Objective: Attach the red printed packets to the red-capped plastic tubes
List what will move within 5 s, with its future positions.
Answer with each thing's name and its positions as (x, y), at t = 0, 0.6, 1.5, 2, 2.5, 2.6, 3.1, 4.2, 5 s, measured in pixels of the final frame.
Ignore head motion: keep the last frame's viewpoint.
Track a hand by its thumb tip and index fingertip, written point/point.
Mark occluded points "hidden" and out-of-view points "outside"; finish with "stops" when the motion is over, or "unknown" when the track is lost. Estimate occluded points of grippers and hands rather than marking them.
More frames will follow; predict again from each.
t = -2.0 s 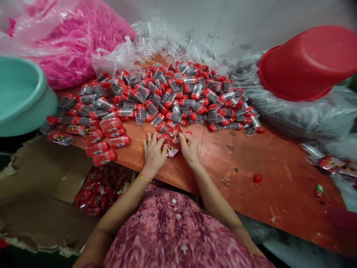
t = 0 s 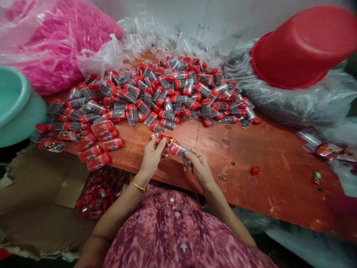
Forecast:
red printed packet: (169, 144) (164, 137) (168, 141) (180, 146) (194, 154) (195, 155) (194, 154) (186, 142) (182, 144)
red-capped plastic tube: (180, 151) (171, 145) (170, 143) (180, 147) (195, 156) (195, 156) (193, 156) (187, 145) (183, 148)
left hand: (167, 137)/(168, 141) (175, 142)/(174, 143) (177, 147)/(177, 146) (186, 152)/(186, 150) (190, 159)/(190, 153) (189, 159)/(189, 152) (187, 161)/(187, 151) (182, 152)/(181, 146) (189, 143)/(187, 148)
right hand: (183, 151)/(180, 154) (175, 150)/(173, 152) (177, 151)/(172, 150) (189, 148)/(186, 149) (195, 156)/(193, 157) (195, 156)/(193, 157) (196, 157)/(193, 158) (186, 153)/(188, 144) (184, 156)/(185, 151)

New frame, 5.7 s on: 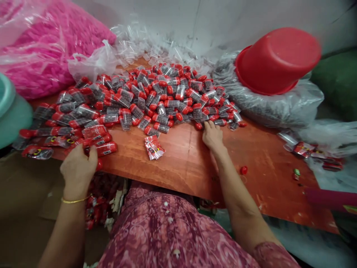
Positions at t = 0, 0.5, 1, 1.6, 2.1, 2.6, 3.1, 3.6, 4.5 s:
red printed packet: (115, 152) (68, 155) stops
red-capped plastic tube: (116, 152) (68, 154) stops
red printed packet: hidden hidden (160, 142) (160, 143) (163, 146) (166, 144) (168, 146) (169, 147) (168, 150)
red-capped plastic tube: (203, 126) (185, 142) (185, 141) (185, 141) (185, 141) (190, 149) (183, 168) (181, 170) (176, 161)
left hand: (94, 147)/(91, 151) (156, 151)/(153, 142) (157, 145)/(151, 136) (162, 142)/(162, 144) (165, 141)/(163, 143) (164, 138)/(164, 142) (169, 141)/(167, 147) (170, 145)/(169, 146) (174, 152)/(170, 149)
right hand: (203, 129)/(201, 123) (180, 151)/(183, 144) (163, 143)/(163, 146) (164, 142)/(168, 152) (172, 143)/(170, 148) (191, 150)/(186, 152) (185, 164)/(181, 168) (180, 164)/(180, 172) (178, 157)/(175, 164)

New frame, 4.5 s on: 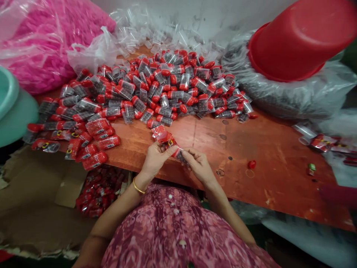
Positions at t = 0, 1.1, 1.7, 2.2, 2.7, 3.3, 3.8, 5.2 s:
red printed packet: (171, 144) (174, 144) (168, 129) (173, 131) (168, 135) (156, 146) (104, 144) hidden
red-capped plastic tube: (180, 155) (175, 152) (173, 144) (177, 145) (173, 146) (156, 147) (105, 145) hidden
left hand: (177, 146)/(173, 142) (181, 152)/(178, 152) (175, 139)/(177, 139) (172, 141)/(176, 149) (179, 140)/(178, 142) (168, 148)/(171, 145) (113, 145)/(103, 136) (97, 126)/(87, 124)
right hand: (182, 151)/(179, 157) (180, 145)/(180, 140) (179, 152)/(177, 160) (182, 153)/(178, 157) (179, 155)/(176, 160) (165, 152)/(170, 162) (167, 125)/(163, 120) (171, 130)/(170, 122)

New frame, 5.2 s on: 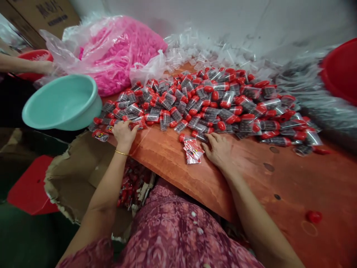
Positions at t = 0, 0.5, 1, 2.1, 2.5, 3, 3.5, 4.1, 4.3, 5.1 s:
red printed packet: hidden (138, 137) (174, 145) (166, 160) (116, 173) hidden hidden hidden hidden hidden
red-capped plastic tube: hidden (137, 139) (174, 147) (166, 162) (116, 174) hidden hidden hidden hidden hidden
red printed packet: hidden hidden hidden hidden hidden (192, 146) (196, 151) (196, 158) (191, 155) (191, 148)
red-capped plastic tube: (200, 136) (201, 136) (201, 136) (201, 136) (199, 135) (209, 143) (209, 143) (209, 143) (209, 143) (214, 149)
left hand: (138, 126)/(130, 123) (135, 137)/(132, 135) (171, 153)/(169, 147) (169, 163)/(169, 163) (120, 174)/(114, 168) (187, 152)/(181, 145) (189, 155)/(181, 144) (200, 155)/(196, 156) (197, 153)/(194, 155) (189, 142)/(187, 151)
right hand: (203, 143)/(204, 135) (205, 143)/(208, 133) (166, 158)/(178, 131) (167, 170)/(171, 148) (202, 139)/(199, 133) (194, 151)/(199, 151) (205, 151)/(198, 151) (203, 153)/(199, 162) (200, 151)/(195, 156) (210, 154)/(213, 147)

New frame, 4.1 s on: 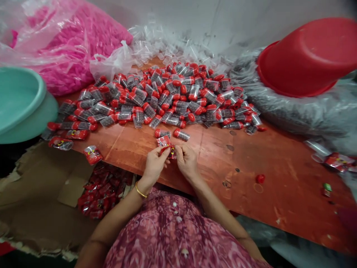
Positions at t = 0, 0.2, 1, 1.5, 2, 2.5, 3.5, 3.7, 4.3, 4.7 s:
red printed packet: (171, 151) (166, 150) (165, 143) (169, 151) (168, 147) (168, 145) (195, 160) (198, 161) (196, 163) (201, 163)
red-capped plastic tube: (181, 135) (181, 135) (187, 140) (185, 156) (180, 152) (177, 152) (195, 161) (197, 163) (196, 164) (201, 164)
left hand: (173, 147)/(171, 149) (170, 146)/(169, 149) (162, 137)/(162, 146) (171, 144)/(169, 148) (172, 141)/(170, 146) (175, 142)/(175, 143) (201, 164)/(200, 157) (203, 167)/(203, 159) (196, 167)/(200, 158) (191, 165)/(195, 157)
right hand: (176, 145)/(174, 155) (173, 144)/(170, 149) (184, 145)/(186, 139) (184, 162)/(183, 151) (176, 159)/(177, 150) (175, 155)/(172, 151) (203, 160)/(200, 160) (203, 161)/(202, 164) (197, 168)/(193, 163) (195, 166)/(193, 156)

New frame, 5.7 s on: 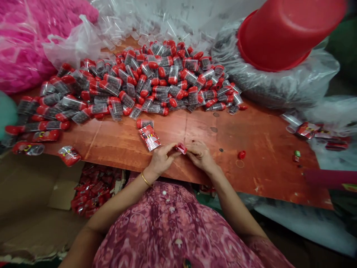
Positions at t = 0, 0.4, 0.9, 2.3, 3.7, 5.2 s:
red printed packet: (181, 149) (182, 149) (182, 148) hidden (36, 194) (36, 194)
red-capped plastic tube: (181, 150) (182, 150) (182, 150) hidden (36, 194) (36, 194)
red-capped plastic tube: (145, 124) (145, 124) (145, 124) (144, 124) (167, 128) (166, 128)
stack of red printed packets: (150, 138) (150, 138) (150, 138) (150, 138) (151, 142) (142, 131)
right hand: (184, 153)/(180, 151) (189, 146)/(189, 150) (184, 154)/(180, 151) (152, 126)/(141, 122) (162, 134)/(157, 133) (166, 132)/(167, 124)

